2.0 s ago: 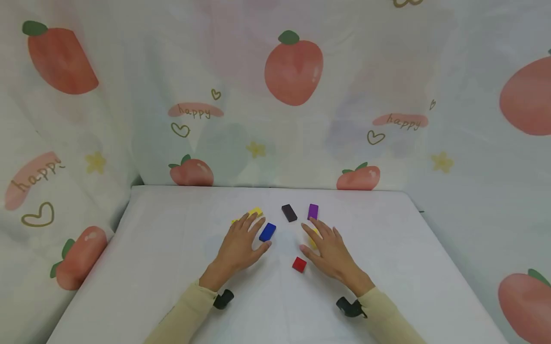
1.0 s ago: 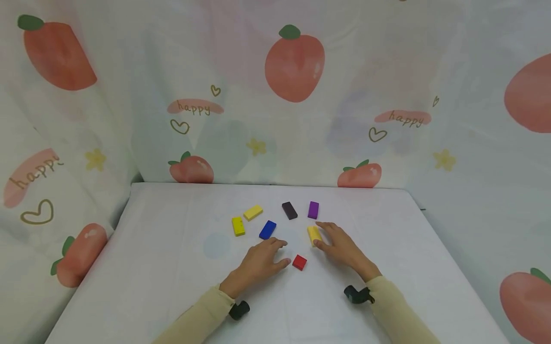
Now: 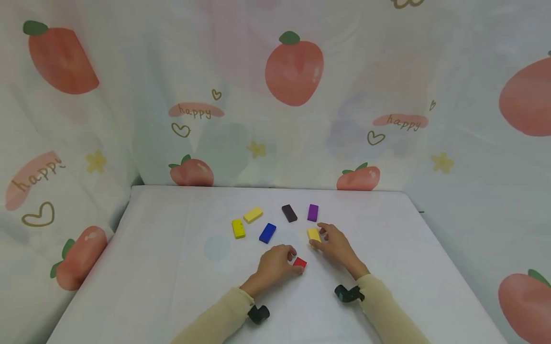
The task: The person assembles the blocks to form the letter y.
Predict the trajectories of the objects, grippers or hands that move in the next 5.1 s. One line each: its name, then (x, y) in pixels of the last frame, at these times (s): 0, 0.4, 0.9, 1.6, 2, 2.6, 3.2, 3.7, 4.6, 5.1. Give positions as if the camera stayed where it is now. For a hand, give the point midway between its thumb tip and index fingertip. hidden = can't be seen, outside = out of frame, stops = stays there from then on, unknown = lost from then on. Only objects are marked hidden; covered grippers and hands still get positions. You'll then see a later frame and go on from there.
red square block: (300, 264) (299, 262) (299, 262) (295, 259) (289, 256) (283, 255) stops
pale yellow rectangular block: (314, 236) (315, 236) (315, 235) (314, 234) (312, 234) (308, 238) (303, 242) (303, 244) stops
left hand: (309, 262) (308, 262) (310, 264) (306, 261) (300, 258) stops
right hand: (324, 232) (326, 233) (326, 233) (324, 233) (322, 234) (317, 237) (313, 240) stops

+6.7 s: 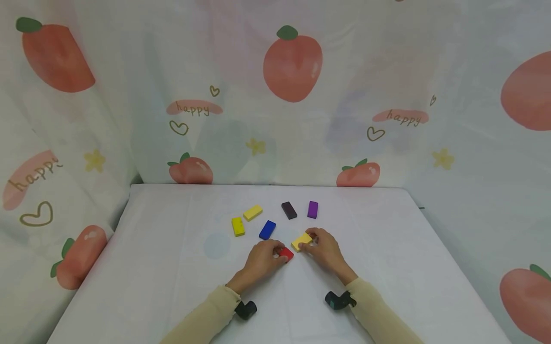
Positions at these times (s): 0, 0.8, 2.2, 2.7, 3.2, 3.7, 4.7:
right hand: (313, 238) (310, 236) (309, 234) (309, 235) (309, 234) (309, 235) (324, 208)

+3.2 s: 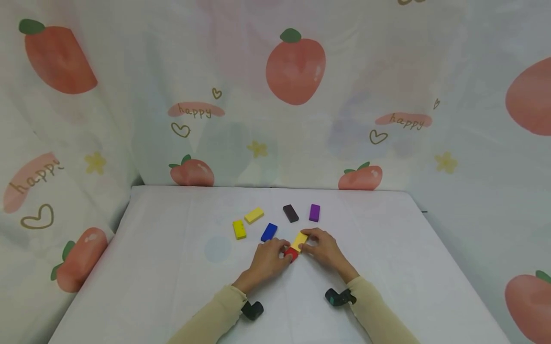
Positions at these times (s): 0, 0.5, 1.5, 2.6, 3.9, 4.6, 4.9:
right hand: (311, 238) (311, 238) (326, 211) (327, 208) (326, 211) (327, 215) (326, 218)

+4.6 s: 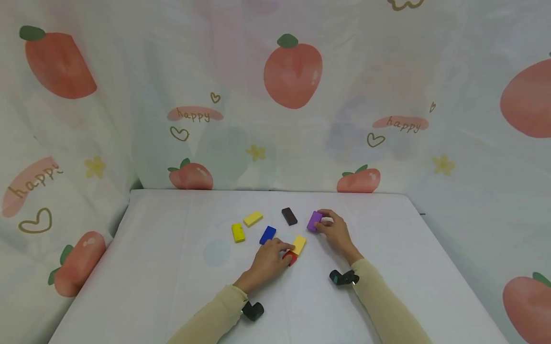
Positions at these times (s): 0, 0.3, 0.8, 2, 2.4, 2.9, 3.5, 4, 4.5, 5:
purple rectangular block: (314, 222) (313, 224) (310, 227) (308, 228) stops
right hand: (326, 217) (325, 220) (322, 223) (319, 224) (318, 225) (318, 225) (319, 226) (319, 226) (319, 226) (319, 231)

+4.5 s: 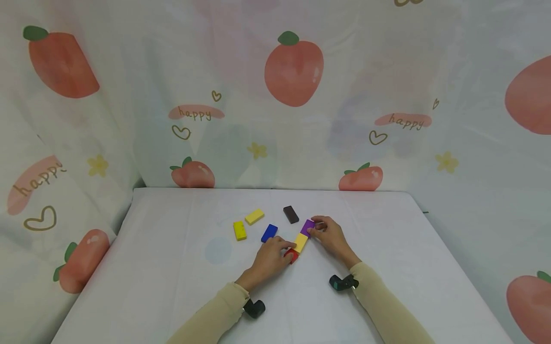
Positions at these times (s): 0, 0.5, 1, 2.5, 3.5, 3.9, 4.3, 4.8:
left hand: (304, 250) (304, 250) (304, 250) (298, 250) (272, 232) (269, 230) (267, 229) (271, 228)
right hand: (320, 224) (320, 230) (316, 236) stops

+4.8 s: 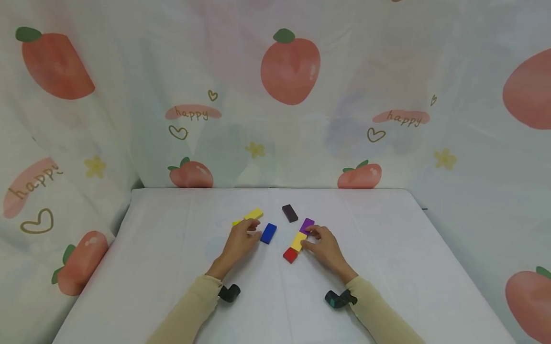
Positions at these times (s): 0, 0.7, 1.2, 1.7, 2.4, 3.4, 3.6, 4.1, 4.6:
left hand: (270, 227) (277, 229) (280, 230) (279, 231) (278, 232) (278, 235) (279, 238) (280, 240) (282, 242)

